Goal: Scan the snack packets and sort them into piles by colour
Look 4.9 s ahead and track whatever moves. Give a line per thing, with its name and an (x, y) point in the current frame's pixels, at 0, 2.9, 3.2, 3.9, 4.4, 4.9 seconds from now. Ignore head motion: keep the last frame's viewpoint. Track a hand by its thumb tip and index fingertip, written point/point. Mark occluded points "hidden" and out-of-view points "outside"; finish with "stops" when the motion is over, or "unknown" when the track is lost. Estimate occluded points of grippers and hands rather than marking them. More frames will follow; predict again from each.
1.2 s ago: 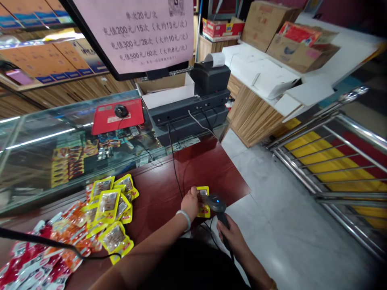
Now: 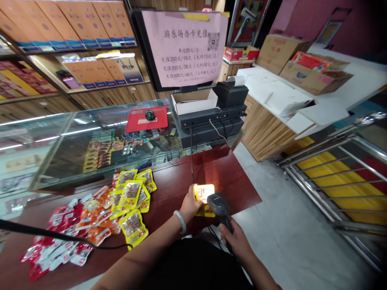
handheld barcode scanner: (220, 209) (128, 212) (139, 205) (145, 199) (165, 181) (172, 180)
yellow snack packet: (204, 194) (109, 227) (110, 228) (113, 228) stops
yellow snack packet: (131, 193) (131, 193) (131, 193) (127, 189) (155, 181) (177, 173)
left hand: (203, 201)/(198, 186) (124, 225)/(122, 217) (113, 225)/(110, 219) (128, 195)/(125, 192) (156, 185)/(154, 184) (163, 185)/(162, 177)
right hand: (219, 223)/(218, 218) (129, 232)/(133, 212) (134, 221)/(141, 223) (142, 212)/(149, 210) (163, 187)/(166, 192) (170, 186)/(173, 189)

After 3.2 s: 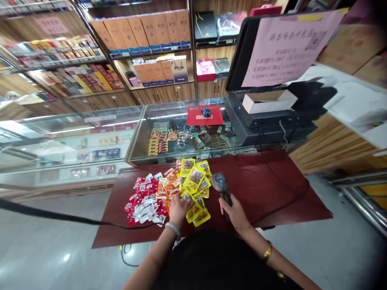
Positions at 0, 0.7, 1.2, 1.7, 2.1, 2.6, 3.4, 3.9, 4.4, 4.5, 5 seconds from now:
handheld barcode scanner: (221, 187) (227, 183) (238, 171) (242, 172) (232, 178) (236, 177) (238, 178) (234, 183) (236, 185) (235, 186) (238, 188)
yellow snack packet: (195, 178) (196, 171) (219, 169) (235, 166) stops
yellow snack packet: hidden hidden hidden (202, 180) (205, 179) (224, 165) (271, 152) stops
yellow snack packet: hidden hidden hidden hidden hidden hidden (202, 181) (205, 184) (212, 180) (217, 181) (230, 173)
left hand: (188, 199)/(182, 193) (200, 177)/(194, 174) (222, 174)/(217, 173) (225, 175)/(222, 168) (198, 179)/(198, 178) (209, 169)/(208, 171) (205, 179)/(197, 171) (211, 193)/(210, 181) (207, 182)/(202, 181) (206, 182)/(203, 180) unknown
right hand: (221, 199)/(223, 202) (230, 193)/(228, 193) (241, 176)/(238, 181) (244, 176)/(241, 180) (235, 184)/(234, 188) (239, 183)/(237, 188) (241, 185)/(240, 190) (237, 190)/(237, 194) (239, 192)/(238, 197) (239, 193)/(238, 198) (242, 195)/(239, 198)

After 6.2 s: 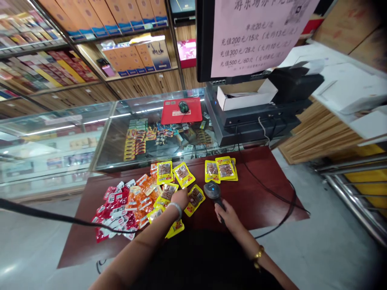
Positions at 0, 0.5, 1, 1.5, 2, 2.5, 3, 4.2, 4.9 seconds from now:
handheld barcode scanner: (213, 194) (218, 196) (222, 194) (217, 193) (217, 195) (214, 197) (219, 195) (217, 198) (230, 198)
yellow snack packet: (194, 199) (203, 187) (231, 189) stops
yellow snack packet: (184, 175) (184, 175) (183, 173) (192, 182) (194, 182) (197, 192) (220, 182) (224, 185) hidden
yellow snack packet: (167, 194) (167, 194) (167, 194) (167, 194) (167, 194) (167, 194) (167, 194) (201, 191) (215, 183)
left hand: (192, 200)/(188, 195) (205, 190)/(200, 187) (195, 186)/(190, 173) (192, 191)/(185, 181) (190, 187)/(188, 175) (199, 195)/(196, 193) (217, 198)/(217, 191) (206, 192)/(198, 188) (218, 186)/(213, 182)
right hand: (215, 204)/(216, 206) (219, 206)/(218, 205) (222, 204)/(222, 207) (218, 203)/(219, 206) (219, 204)/(220, 207) (217, 207)/(217, 209) (222, 206)/(220, 205) (220, 209)/(218, 208) (232, 208)/(229, 205)

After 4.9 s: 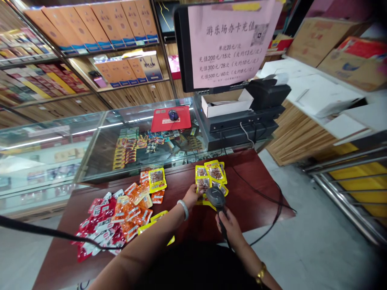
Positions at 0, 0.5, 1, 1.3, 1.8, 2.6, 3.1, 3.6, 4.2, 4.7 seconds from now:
handheld barcode scanner: (218, 201) (221, 201) (215, 202) (199, 207) (190, 210) (214, 202) (205, 207) (203, 206) (210, 198) (219, 200)
yellow snack packet: (203, 188) (215, 181) (224, 184) stops
yellow snack packet: (160, 217) (160, 217) (160, 217) (160, 217) (167, 211) (207, 186) (212, 185) stops
yellow snack packet: (157, 180) (157, 180) (157, 180) (157, 180) (157, 180) (157, 180) (157, 180) (172, 184) (192, 188) (209, 175)
left hand: (207, 190)/(202, 187) (213, 191)/(210, 184) (213, 202)/(210, 193) (162, 225)/(160, 214) (169, 199)/(170, 200) (200, 175)/(199, 174) (158, 183)/(147, 184) (178, 187)/(177, 189) (193, 192)/(192, 192) (210, 178)/(209, 178)
right hand: (219, 211)/(217, 209) (223, 210)/(220, 208) (216, 212)/(215, 211) (202, 218)/(202, 218) (194, 220)/(193, 215) (215, 213)/(214, 213) (207, 218)/(207, 216) (206, 214)/(205, 213) (213, 206)/(212, 209) (222, 207)/(219, 205)

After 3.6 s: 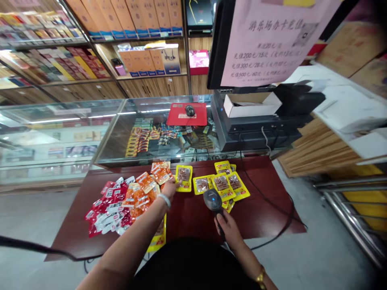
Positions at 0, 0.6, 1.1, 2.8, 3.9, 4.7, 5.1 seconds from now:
handheld barcode scanner: (214, 205) (222, 198) (231, 201) (204, 207) (184, 197) (190, 194) (195, 187)
yellow snack packet: (184, 178) (202, 185) (221, 175) hidden hidden hidden hidden
yellow snack packet: (158, 234) (158, 234) (158, 234) (189, 201) (229, 187) stops
orange snack packet: hidden hidden hidden (168, 185) (168, 185) (174, 181) (185, 180)
left hand: (189, 182)/(187, 184) (204, 189)/(202, 189) (222, 178)/(220, 178) (191, 204)/(185, 202) (170, 191)/(165, 178) (168, 183)/(167, 176) (185, 186)/(182, 183)
right hand: (216, 213)/(215, 212) (225, 206)/(222, 209) (234, 209)/(229, 206) (210, 217)/(206, 214) (188, 205)/(187, 205) (193, 202)/(194, 206) (198, 193)/(197, 195)

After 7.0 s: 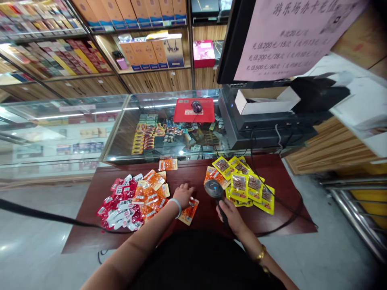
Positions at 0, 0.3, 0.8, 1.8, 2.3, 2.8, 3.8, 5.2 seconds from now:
handheld barcode scanner: (215, 193) (212, 196) (212, 200) (202, 191) (206, 197) (209, 202) (200, 204) (202, 198)
orange snack packet: (189, 210) (193, 200) (193, 190) (208, 185) (208, 185) (208, 185) hidden hidden
orange snack packet: (168, 164) (168, 164) (168, 164) (178, 175) (185, 189) (191, 190) (207, 192) (207, 192)
orange snack packet: hidden hidden (158, 180) (158, 180) (158, 180) (158, 180) (158, 179) (157, 167)
left hand: (191, 205)/(194, 190) (189, 199)/(187, 194) (189, 187)/(186, 188) (192, 191)/(189, 178) (185, 190)/(183, 183) unknown
right hand: (219, 201)/(220, 207) (216, 205)/(216, 209) (216, 209)/(213, 210) (205, 198)/(205, 199) (211, 206)/(209, 207) (214, 210)/(210, 208) (204, 214)/(202, 210) (206, 207)/(205, 206)

